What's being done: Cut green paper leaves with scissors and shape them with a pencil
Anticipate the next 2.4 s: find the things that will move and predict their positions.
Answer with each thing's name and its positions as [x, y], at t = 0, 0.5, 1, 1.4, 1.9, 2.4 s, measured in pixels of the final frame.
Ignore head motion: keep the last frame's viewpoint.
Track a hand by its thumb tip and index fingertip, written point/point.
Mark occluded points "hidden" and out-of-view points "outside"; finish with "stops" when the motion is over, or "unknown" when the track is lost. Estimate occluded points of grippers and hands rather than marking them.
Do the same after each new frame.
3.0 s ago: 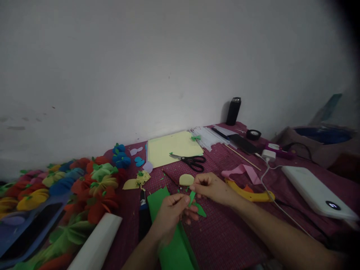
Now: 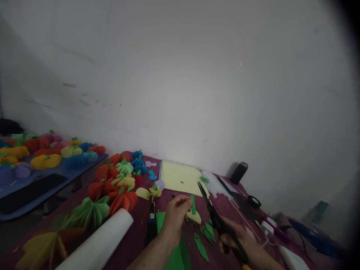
black-handled scissors: [215, 218] [208, 234] [208, 233] [208, 234] [209, 234] [208, 203]
small green paper leaf: [193, 204] [193, 207] [192, 211] [192, 212] [193, 213] [193, 206]
right hand: [221, 233]/[210, 220] [218, 255]/[206, 233] [217, 254]/[205, 236] [215, 252]/[202, 239] [214, 247]/[205, 237] [196, 212]/[202, 199]

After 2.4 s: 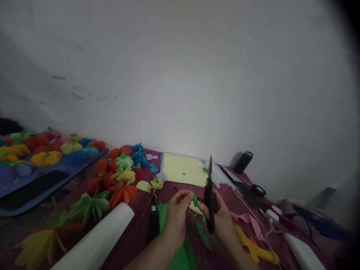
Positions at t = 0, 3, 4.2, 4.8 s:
black-handled scissors: [210, 197] hidden [222, 220] [202, 186]
left hand: [194, 193]/[192, 196] [200, 201]/[198, 210] [198, 199]/[198, 206] [203, 203]/[201, 210]

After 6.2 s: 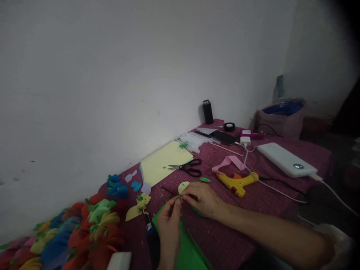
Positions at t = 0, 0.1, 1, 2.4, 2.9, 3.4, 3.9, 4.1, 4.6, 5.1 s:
small green paper leaf: [181, 197] [180, 196] [174, 200] [177, 200] [180, 202] [177, 200] [180, 192] [204, 190] [219, 207] [219, 207]
left hand: [181, 201]/[180, 199] [177, 199]/[176, 195] [176, 200]/[174, 196] [177, 201]/[175, 197] [177, 199]/[174, 198] [167, 199]/[170, 196] [157, 198]/[162, 193] [146, 198]/[146, 194] [161, 198]/[164, 194] [148, 203]/[149, 192]
right hand: [184, 197]/[182, 199] [184, 197]/[183, 199] [181, 205]/[180, 203] [182, 199]/[181, 204] [182, 199]/[185, 206] [181, 203]/[184, 207] [183, 191]/[185, 197] [205, 192]/[205, 194] [226, 214]/[217, 215] [172, 191]/[170, 187]

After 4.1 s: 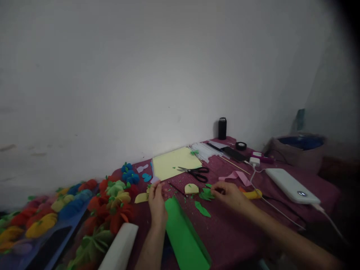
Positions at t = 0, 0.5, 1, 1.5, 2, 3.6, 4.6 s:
small green paper leaf: [209, 193] [220, 211] stops
red pencil: [177, 189] [177, 189] [176, 191] [181, 159] [188, 194] [208, 160] [208, 164]
folded green paper sheet: [184, 233] [184, 233] [184, 233] [184, 233] [190, 217] [166, 165] [166, 165]
left hand: [161, 184]/[160, 182] [172, 189]/[174, 186] [160, 190]/[162, 182] [157, 190]/[157, 180] [164, 185]/[162, 181] unknown
right hand: [212, 192]/[211, 194] [227, 215]/[219, 215] [180, 187]/[178, 183] [178, 172]/[179, 170] [186, 203]/[190, 204] [209, 163]/[204, 165] [205, 167]/[202, 168]

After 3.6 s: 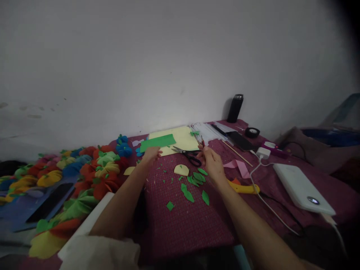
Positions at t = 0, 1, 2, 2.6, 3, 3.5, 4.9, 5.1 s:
red pencil: [203, 145] [206, 149] [204, 149] [201, 151] [201, 151] [196, 157] [196, 158] [200, 156]
pale yellow half-round paper: [181, 170] [181, 170] [181, 170] [182, 171] [182, 173] [181, 162] stops
right hand: [204, 149]/[198, 149] [199, 151]/[195, 152] [198, 152]/[195, 154] [197, 154]/[194, 157] [196, 156]/[193, 158] [187, 165]/[187, 166] [189, 160]/[184, 153] [188, 159]/[185, 159]

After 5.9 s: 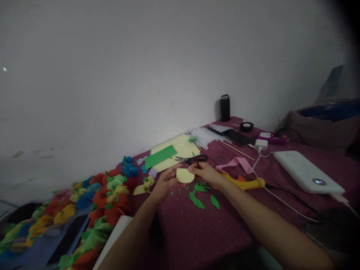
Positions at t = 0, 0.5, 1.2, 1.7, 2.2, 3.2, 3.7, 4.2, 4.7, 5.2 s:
red pencil: [197, 161] [196, 165] [195, 166] [198, 165] [191, 177] [190, 179] [188, 198] [194, 167] [252, 188] [256, 209]
pale yellow half-round paper: [185, 175] [185, 172] [183, 174] [177, 186] [177, 205] stops
left hand: [183, 179]/[183, 165] [183, 175]/[183, 172] [183, 173]/[181, 173] [176, 180]/[172, 181] [172, 207]/[171, 202] [177, 207]/[180, 207] [182, 234]/[184, 207] [174, 213]/[181, 207] [209, 212]/[215, 203] [215, 205]/[216, 199]
right hand: [187, 168]/[190, 172] [189, 166]/[189, 174] [186, 179]/[189, 178] [189, 170]/[189, 173] [189, 193]/[189, 195] [188, 191]/[189, 197] [189, 208]/[188, 213] [191, 166]/[188, 162] [237, 185]/[236, 191] [233, 199]/[230, 198]

